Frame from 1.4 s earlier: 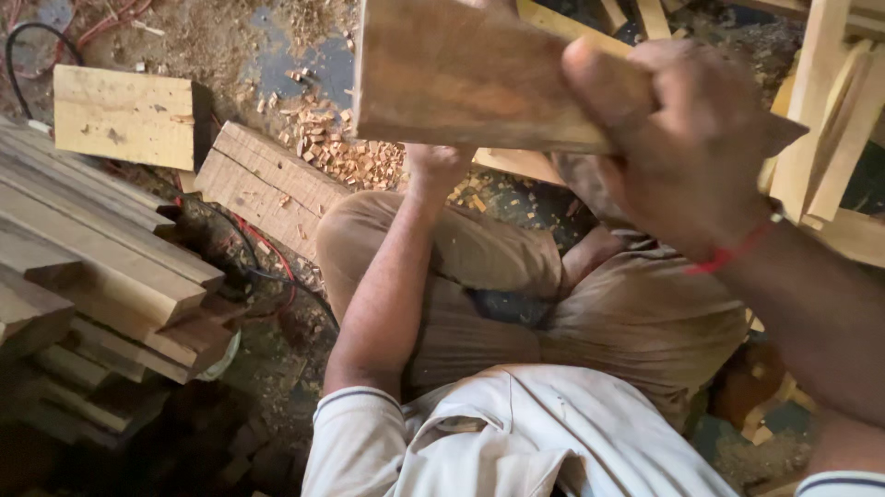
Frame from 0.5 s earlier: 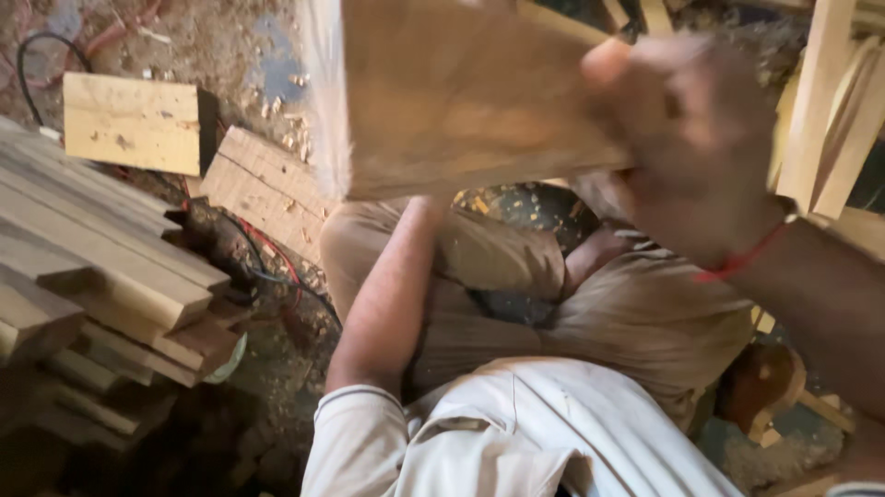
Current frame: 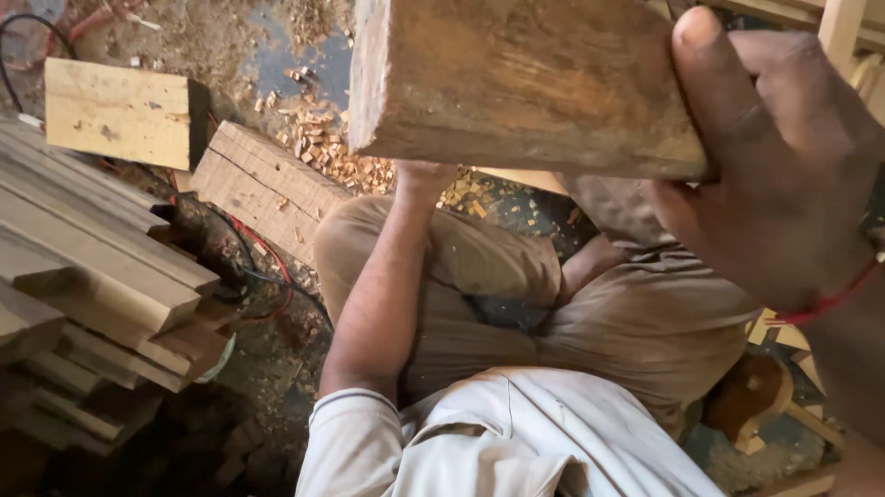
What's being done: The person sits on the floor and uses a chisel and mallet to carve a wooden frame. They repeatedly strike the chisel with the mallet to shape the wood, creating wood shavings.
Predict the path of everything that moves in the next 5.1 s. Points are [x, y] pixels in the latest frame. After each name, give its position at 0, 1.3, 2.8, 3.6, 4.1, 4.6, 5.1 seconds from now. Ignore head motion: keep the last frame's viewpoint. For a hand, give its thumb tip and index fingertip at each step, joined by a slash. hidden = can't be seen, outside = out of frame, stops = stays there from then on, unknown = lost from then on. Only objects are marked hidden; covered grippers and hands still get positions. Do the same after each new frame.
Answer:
tapered dark wooden mallet: [581, 90] [526, 54] [577, 81] [665, 100] [672, 107] [668, 109] [670, 72]
wooden-handled chisel: hidden hidden hidden [416, 106] [416, 103] [422, 113] [438, 105]
left hand: [450, 137]/[451, 123] [480, 112]/[478, 100] [500, 112]/[505, 111] [465, 91]/[450, 97] [469, 91]/[450, 96] [473, 98]/[455, 105] [485, 94]/[464, 98]
right hand: [672, 148]/[700, 71] [622, 99]/[597, 13] [617, 111]/[553, 52] [645, 168]/[642, 128] [676, 146]/[641, 146] [666, 147]/[633, 143] [628, 152]/[689, 42]

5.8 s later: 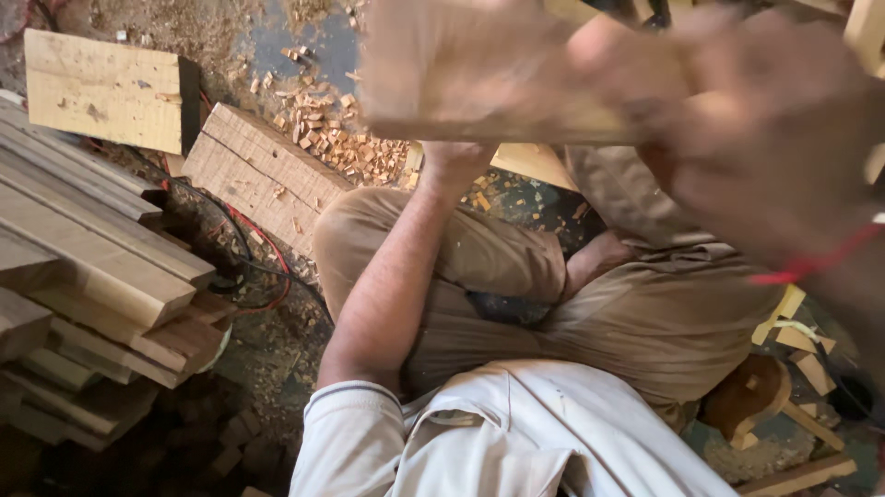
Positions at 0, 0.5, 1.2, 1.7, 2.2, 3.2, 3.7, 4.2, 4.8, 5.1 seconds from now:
tapered dark wooden mallet: [567, 76] [611, 78] [645, 103] [624, 76] [583, 76] [591, 75] [596, 92] [580, 92] [622, 105] [605, 278]
wooden-handled chisel: hidden hidden hidden hidden hidden hidden hidden hidden [482, 80] [351, 81]
left hand: [499, 118]/[506, 102] [513, 122]/[508, 107] [500, 125]/[495, 116] [476, 131]/[477, 111] [478, 132]/[482, 113] [506, 120]/[504, 121] [510, 119]/[512, 111] [523, 116]/[518, 107] [510, 84]/[504, 69] [353, 24]/[356, 41]
right hand: [643, 119]/[595, 47] [645, 121]/[602, 51] [654, 134]/[635, 66] [665, 129]/[659, 58] [675, 126]/[658, 46] [653, 138]/[649, 50] [658, 124]/[609, 69] [670, 160]/[660, 88] [647, 203]/[709, 82] [607, 324]/[625, 250]

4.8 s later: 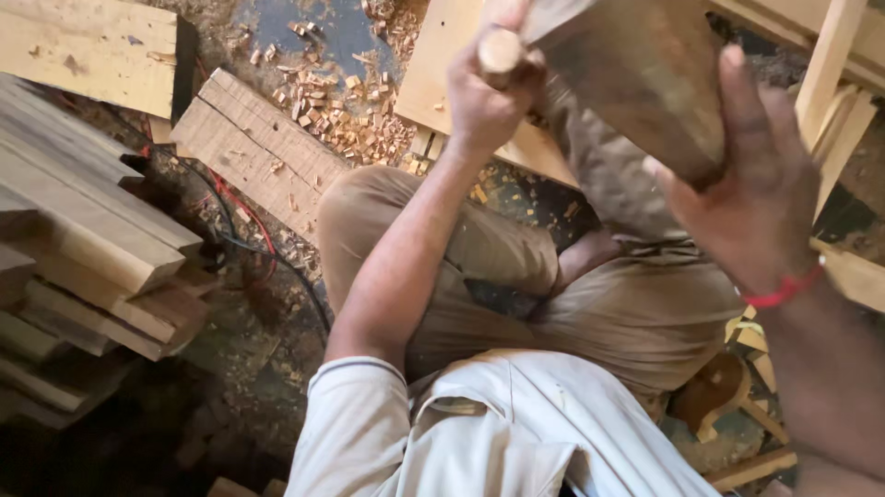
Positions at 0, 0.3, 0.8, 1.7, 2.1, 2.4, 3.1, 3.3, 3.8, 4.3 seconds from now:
tapered dark wooden mallet: [650, 83] [597, 264] [548, 276] stops
wooden-handled chisel: [502, 58] [374, 45] [558, 155] [616, 207] [611, 204] [608, 211] [616, 207] [605, 202] [599, 198] [592, 237]
pale wooden slat: hidden [464, 64] [464, 64] [490, 60] [433, 26] [419, 28] [417, 22] [473, 27] [460, 35] [460, 73]
left hand: [529, 65]/[525, 49] outside/[383, 4] [573, 117]/[575, 110] [452, 82]/[445, 92] [391, 75]/[404, 91] [409, 82]/[426, 113] [446, 86]/[428, 97] [479, 104]/[462, 118] [477, 104]/[463, 110] [486, 87]/[462, 91]
right hand: [653, 185]/[729, 67] [598, 308]/[614, 241] [558, 235]/[550, 217] [598, 261]/[582, 239] [592, 256]/[577, 234] [598, 268]/[577, 242] [601, 261]/[580, 229] [590, 254]/[570, 231] [579, 251]/[570, 230] [571, 306]/[555, 272]

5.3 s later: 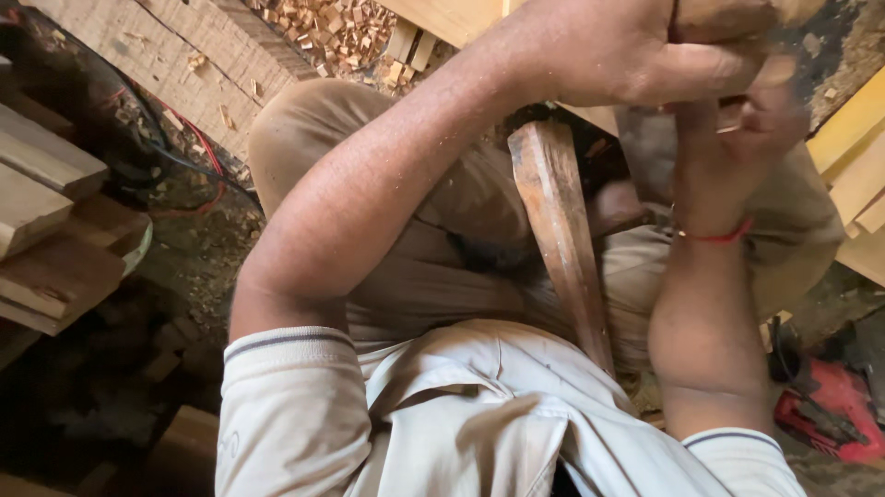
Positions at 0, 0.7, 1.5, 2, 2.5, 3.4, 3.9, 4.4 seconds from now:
wooden-handled chisel: [719, 28] [735, 65] [709, 46] hidden hidden hidden hidden [675, 53]
pale wooden slat: hidden hidden hidden hidden hidden [537, 0] [537, 0] outside
left hand: [732, 66]/[760, 49] [743, 106]/[743, 75] [671, 103]/[699, 39] [634, 104]/[691, 14] unknown
right hand: [687, 75]/[711, 64] [691, 98]/[699, 88] [607, 94]/[636, 73] [598, 100]/[633, 75] [587, 106]/[627, 79] [519, 97]/[583, 64] [540, 39]/[575, 5] [626, 132]/[613, 109]

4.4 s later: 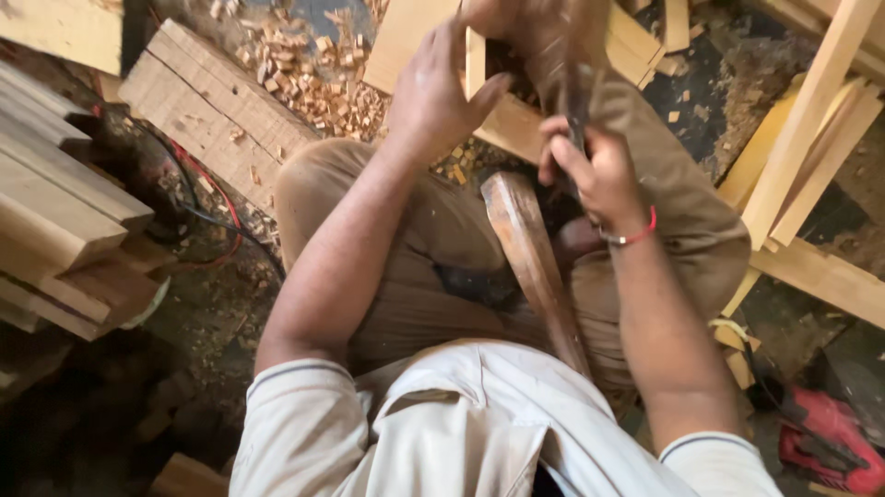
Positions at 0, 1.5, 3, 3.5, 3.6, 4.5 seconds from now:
wooden-handled chisel: [570, 90] [848, 110] [831, 185] [844, 300] [855, 300] [837, 313]
pale wooden slat: [474, 58] [602, 113] [788, 86] [835, 186] [843, 188] [849, 163]
left hand: [505, 89]/[469, 18] [471, 58]/[481, 61] [444, 14]/[450, 13] [477, 36]/[476, 25] [477, 38]/[477, 27] [523, 62]/[528, 35]
right hand: [551, 145]/[541, 134] [759, 158]/[733, 128] [772, 185]/[782, 169] [794, 264]/[795, 260] [800, 264]/[803, 264] [807, 284]/[811, 286]

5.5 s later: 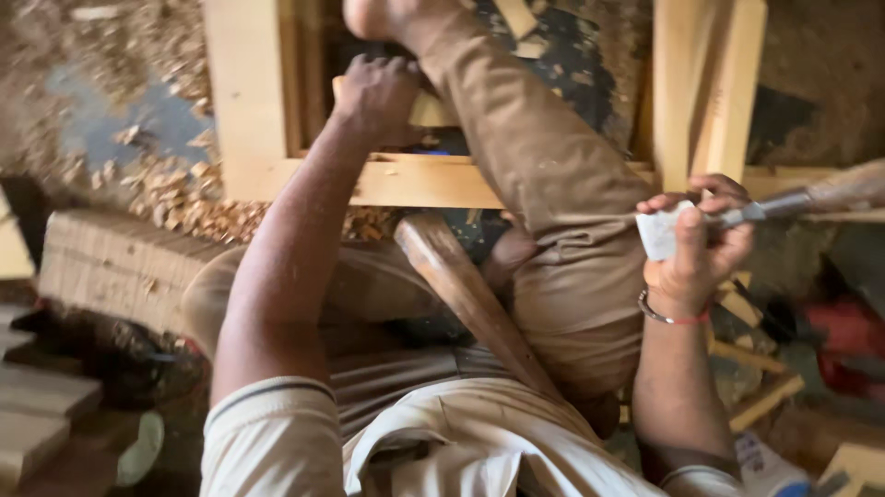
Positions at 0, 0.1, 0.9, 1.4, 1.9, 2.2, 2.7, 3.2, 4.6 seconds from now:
wooden-handled chisel: [781, 206] [769, 205] [729, 203] [711, 189] [715, 199] [705, 205] [579, 271] [474, 160] [326, 133]
pale wooden slat: [426, 113] [419, 132] [243, 35] [210, 92] [241, 128] [261, 130] [300, 161] hidden hidden
pale wooden slat: [429, 99] [429, 115] [303, 30] [328, 33] [328, 33] [328, 33] hidden hidden hidden
left hand: [427, 142]/[411, 79] [400, 151]/[393, 97] outside [254, 112]/[222, 104] [308, 163]/[273, 140] [322, 155]/[301, 146] [318, 146]/[306, 151] [275, 137]/[253, 117] [355, 150]/[357, 119]
right hand: [689, 219]/[712, 209] [694, 211]/[711, 205] [678, 206]/[699, 195] [672, 198]/[696, 182] [664, 196]/[688, 191] [643, 205]/[671, 191] [515, 296]/[554, 249] [417, 234]/[434, 219] [353, 217]/[343, 181]

